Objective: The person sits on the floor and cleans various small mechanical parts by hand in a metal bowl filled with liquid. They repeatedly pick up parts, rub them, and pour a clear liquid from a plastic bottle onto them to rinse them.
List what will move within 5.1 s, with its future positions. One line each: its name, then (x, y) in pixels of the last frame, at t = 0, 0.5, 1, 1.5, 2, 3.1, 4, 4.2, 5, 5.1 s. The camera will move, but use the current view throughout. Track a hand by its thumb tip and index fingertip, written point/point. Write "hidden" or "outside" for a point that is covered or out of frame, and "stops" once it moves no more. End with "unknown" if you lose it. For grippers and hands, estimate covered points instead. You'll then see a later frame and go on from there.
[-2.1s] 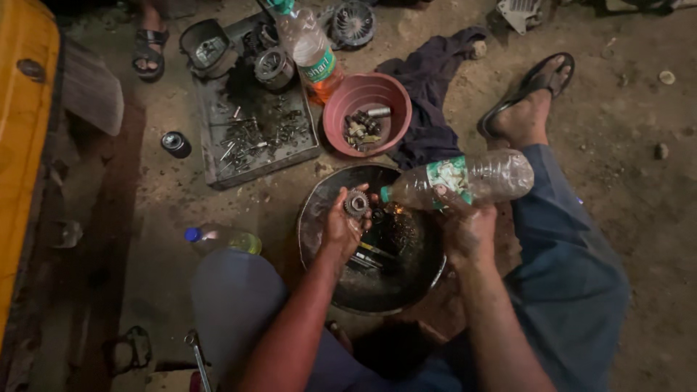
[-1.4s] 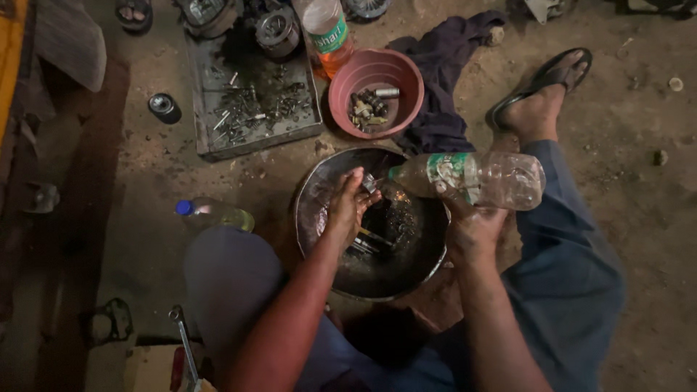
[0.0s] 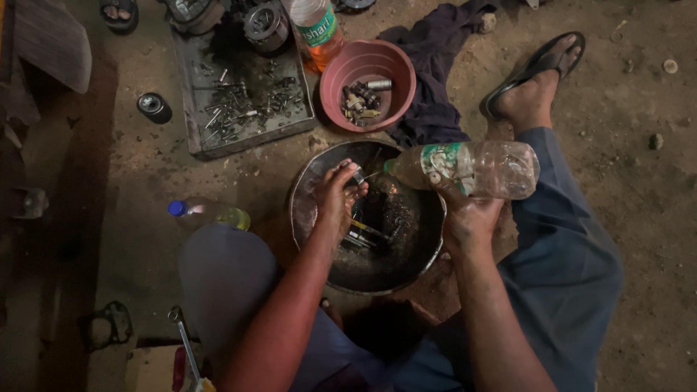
clear plastic bottle with green cap: (466, 170) (464, 168) (477, 167) (470, 169) (472, 169) (514, 144) (524, 146) (528, 147) (518, 148) (505, 147)
small dark metal gear: (355, 175) (355, 176) (351, 174) (351, 187) (365, 182) (353, 180) (367, 107) (371, 116) stops
left hand: (355, 166)/(349, 162) (341, 162)/(355, 178) (331, 165)/(360, 176) (345, 168)/(356, 171) (373, 196)/(371, 167) (366, 193)/(358, 169) (370, 107)/(371, 91) (381, 164)/(381, 155) (373, 191)/(372, 182) (366, 184)/(366, 173)
right hand: (437, 178)/(469, 154) (439, 176)/(466, 157) (453, 173)/(479, 158) (446, 178)/(484, 163) (445, 179)/(478, 159) (521, 149)/(505, 139) (542, 146)/(523, 138) (547, 149)/(526, 140) (516, 154)/(510, 147) (488, 159)/(498, 147)

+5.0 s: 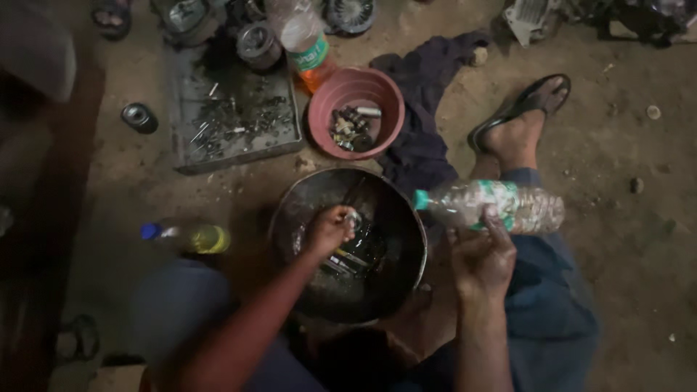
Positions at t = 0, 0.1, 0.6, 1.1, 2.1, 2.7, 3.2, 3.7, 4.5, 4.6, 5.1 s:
clear plastic bottle with green cap: (492, 206) (479, 205) (399, 225) (399, 226) (415, 221) (418, 221) (426, 218) (428, 219) (435, 217) (437, 216) (441, 216)
shiny ring-shaped metal sleeve: (351, 219) (345, 216) (337, 220) (340, 224) (339, 219) (335, 220) (334, 217) (333, 213) (343, 217) (347, 219) (336, 220)
left hand: (353, 224)/(353, 215) (345, 219)/(346, 207) (342, 221)/(344, 206) (341, 211)/(348, 212) (341, 216)/(346, 208) (337, 217)/(343, 206) (334, 213)/(347, 205) (345, 217)/(345, 207) (351, 220)/(352, 199) (353, 220)/(354, 202) (345, 216)/(345, 203)
right hand: (490, 213)/(485, 203) (463, 215)/(473, 203) (373, 239)/(393, 219) (374, 239)/(395, 220) (389, 230)/(412, 213) (395, 230)/(418, 210) (404, 227)/(425, 208) (408, 228)/(428, 211) (411, 227)/(435, 206) (413, 227)/(439, 205) (418, 225)/(441, 205)

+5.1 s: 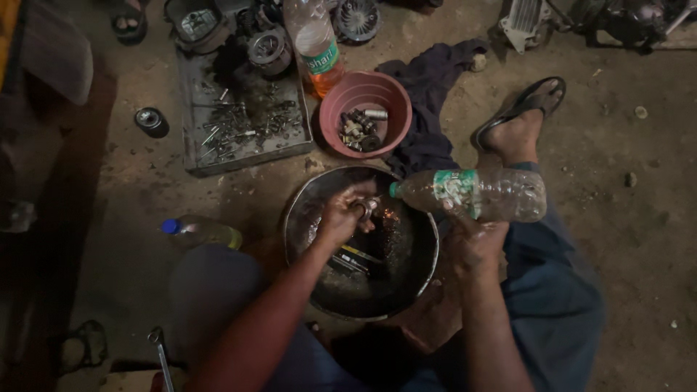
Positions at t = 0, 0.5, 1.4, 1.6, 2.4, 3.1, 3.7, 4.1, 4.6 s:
clear plastic bottle with green cap: (472, 194) (472, 194) (472, 195) (474, 194) (473, 195) (465, 195) (473, 191) (486, 188) (443, 189)
shiny ring-shaped metal sleeve: (364, 207) (369, 203) (369, 201) (372, 203) (365, 208) (358, 204) (363, 210) (370, 209) (410, 231)
left hand: (373, 203)/(372, 191) (367, 201)/(359, 183) (365, 208)/(367, 185) (370, 205)/(366, 196) (374, 203)/(365, 196) (361, 201)/(371, 198) (366, 195)/(370, 197) (379, 190)/(382, 194) (423, 230)/(425, 238)
right hand: (450, 203)/(471, 184) (446, 204)/(470, 184) (447, 203)/(468, 187) (449, 203)/(470, 187) (447, 204)/(470, 185) (442, 207)/(461, 190) (462, 203)/(470, 184) (470, 202)/(482, 184) (450, 193)/(434, 186)

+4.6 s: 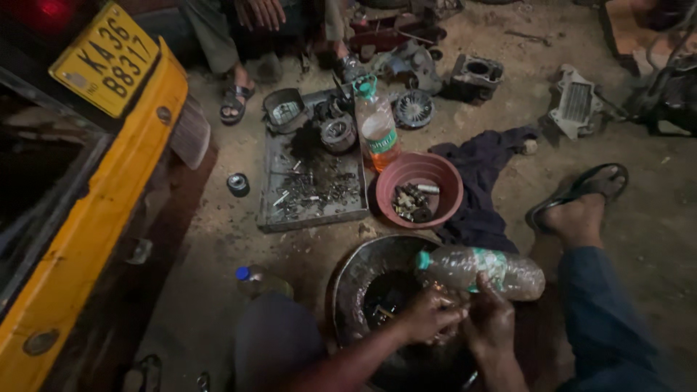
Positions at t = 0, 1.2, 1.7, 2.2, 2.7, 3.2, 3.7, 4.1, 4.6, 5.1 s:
clear plastic bottle with green cap: (482, 271) (538, 275) (533, 275) (491, 274) (497, 275) (503, 274) (506, 274) (511, 274) (515, 274) (517, 273)
shiny ring-shaped metal sleeve: (449, 310) (436, 291) (431, 294) (443, 295) (428, 291) (415, 286) (424, 300) (430, 295) (425, 295) (417, 290)
left hand: (462, 310)/(464, 320) (438, 310)/(440, 266) (442, 313)/(428, 277) (438, 297)/(445, 274) (424, 290)/(435, 273) (409, 277)/(417, 275) (425, 286)/(433, 287) (433, 296)/(433, 279) (432, 298)/(429, 286) (427, 298)/(424, 284)
right hand: (489, 275)/(473, 267) (539, 280)/(533, 266) (536, 280)/(529, 267) (495, 279)/(482, 271) (501, 280)/(492, 270) (505, 279)/(498, 267) (505, 278)/(499, 267) (510, 280)/(508, 268) (515, 279)/(509, 267) (518, 279)/(512, 266)

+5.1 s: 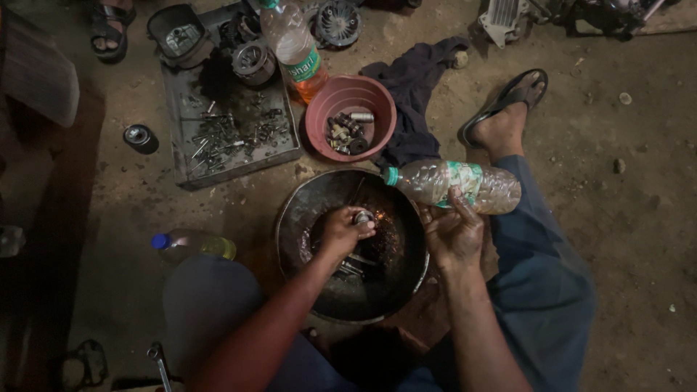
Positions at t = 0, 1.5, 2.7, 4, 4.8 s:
clear plastic bottle with green cap: (455, 185) (461, 186) (442, 242) (437, 237) (437, 237)
shiny ring-shaped metal sleeve: (363, 219) (373, 212) (349, 205) (367, 221) (341, 231)
left hand: (374, 225)/(369, 211) (382, 221)/(378, 200) (357, 215)/(356, 193) (365, 218)/(369, 206) (342, 232)/(343, 219)
right hand: (455, 191)/(450, 179) (460, 190)/(454, 178) (450, 238)/(456, 242) (370, 227)/(375, 214) (368, 258)/(365, 250)

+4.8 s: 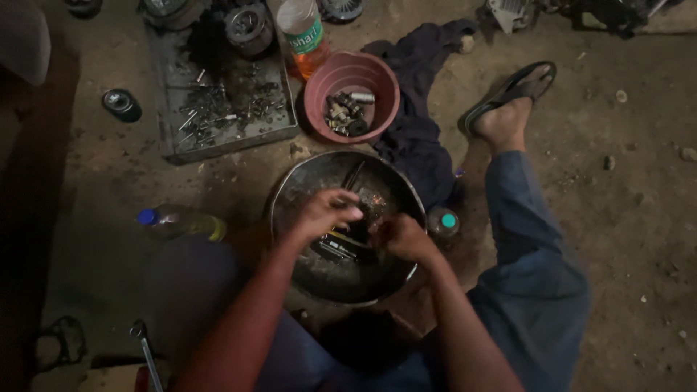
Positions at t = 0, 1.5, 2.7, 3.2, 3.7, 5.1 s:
shiny ring-shaped metal sleeve: (355, 207) (328, 157) (343, 180) (355, 185) (365, 175) (380, 192)
left hand: (357, 209)/(357, 194) (323, 157)/(327, 150) (343, 170)/(351, 166) (353, 178)/(367, 172) (364, 179)/(374, 158) (372, 197)/(374, 176)
right hand: (378, 236)/(376, 227) (374, 206)/(378, 204) (367, 203)/(373, 194) (365, 198)/(364, 181) (371, 186)/(370, 176) (384, 190)/(378, 179)

